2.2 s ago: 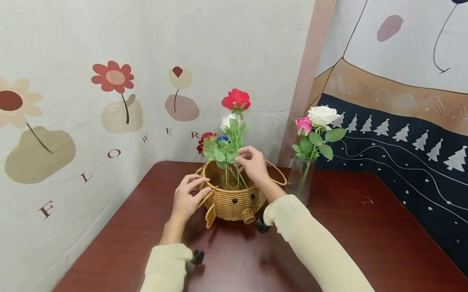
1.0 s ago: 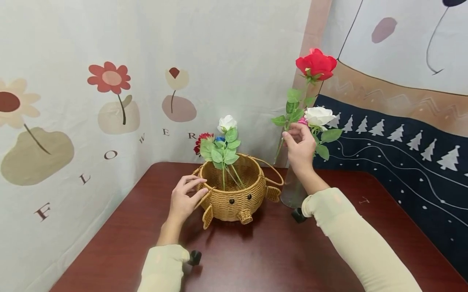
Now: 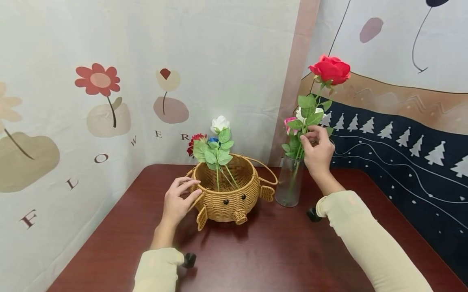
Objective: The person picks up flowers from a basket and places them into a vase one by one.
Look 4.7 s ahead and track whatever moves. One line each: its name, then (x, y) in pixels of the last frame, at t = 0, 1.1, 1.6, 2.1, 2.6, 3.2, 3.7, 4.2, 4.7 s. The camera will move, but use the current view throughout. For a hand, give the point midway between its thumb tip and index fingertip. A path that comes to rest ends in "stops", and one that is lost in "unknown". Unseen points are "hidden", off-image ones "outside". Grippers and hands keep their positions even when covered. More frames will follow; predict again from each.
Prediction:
red rose: (330, 71) (306, 131) stops
right hand: (300, 131) (294, 150) (284, 155) (268, 157) (246, 156) (228, 153) (218, 152) (211, 160) (207, 165)

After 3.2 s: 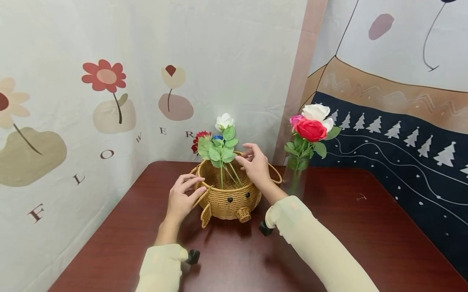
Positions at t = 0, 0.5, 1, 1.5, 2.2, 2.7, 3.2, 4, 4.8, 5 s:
long-stemmed white rose: (224, 122) (224, 122) (224, 122) (224, 122) (221, 121) (217, 115) (216, 105) (256, 72) (306, 61) (311, 55)
right hand: (232, 151) (222, 150) (215, 158) (211, 163) (214, 163) (215, 163) (217, 161) (240, 140) (271, 132) (279, 130)

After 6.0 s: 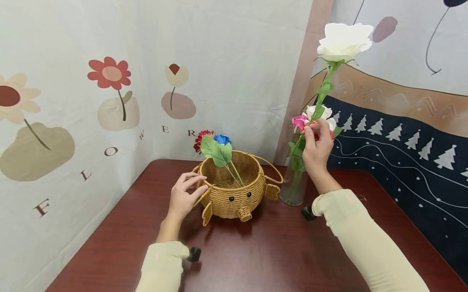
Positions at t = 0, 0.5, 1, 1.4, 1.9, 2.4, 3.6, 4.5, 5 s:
long-stemmed white rose: (344, 43) (366, 41) (355, 51) (340, 65) (328, 76) (321, 80) (278, 94) (305, 86) (301, 98)
right hand: (304, 122) (308, 123) (307, 127) (303, 134) (300, 139) (299, 140) (291, 146) (294, 143) (293, 150)

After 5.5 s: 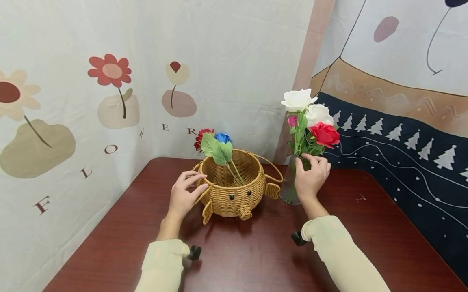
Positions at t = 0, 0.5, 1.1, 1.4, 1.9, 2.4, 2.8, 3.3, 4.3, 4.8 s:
blue rose: (223, 138) (223, 138) (223, 138) (223, 138) (223, 138) (223, 138) (223, 138) (223, 138) (233, 120) (231, 110)
right hand: (294, 155) (286, 162) (261, 158) (251, 153) (238, 145) (231, 147) (227, 155) (226, 159) (224, 156) (230, 152)

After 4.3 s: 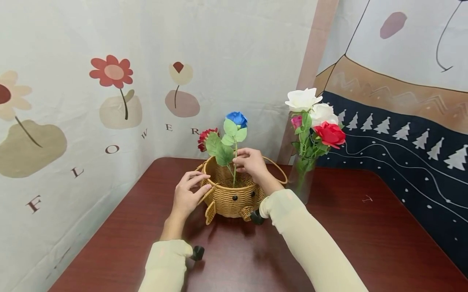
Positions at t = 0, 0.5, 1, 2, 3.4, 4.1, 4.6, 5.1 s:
blue rose: (236, 120) (234, 110) (251, 102) (322, 87) (359, 68) (336, 83) (326, 87) (327, 89)
right hand: (227, 157) (233, 153) (246, 150) (296, 139) (334, 124) (319, 133) (314, 134) (313, 135)

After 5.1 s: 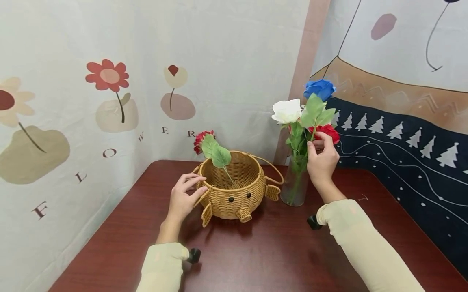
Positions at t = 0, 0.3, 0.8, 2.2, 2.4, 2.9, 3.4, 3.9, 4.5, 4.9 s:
blue rose: (320, 90) (315, 99) (314, 107) stops
right hand: (307, 136) (304, 143) (301, 150) (269, 159) (261, 157) (242, 148) (228, 150) (222, 160) (220, 167) (220, 174)

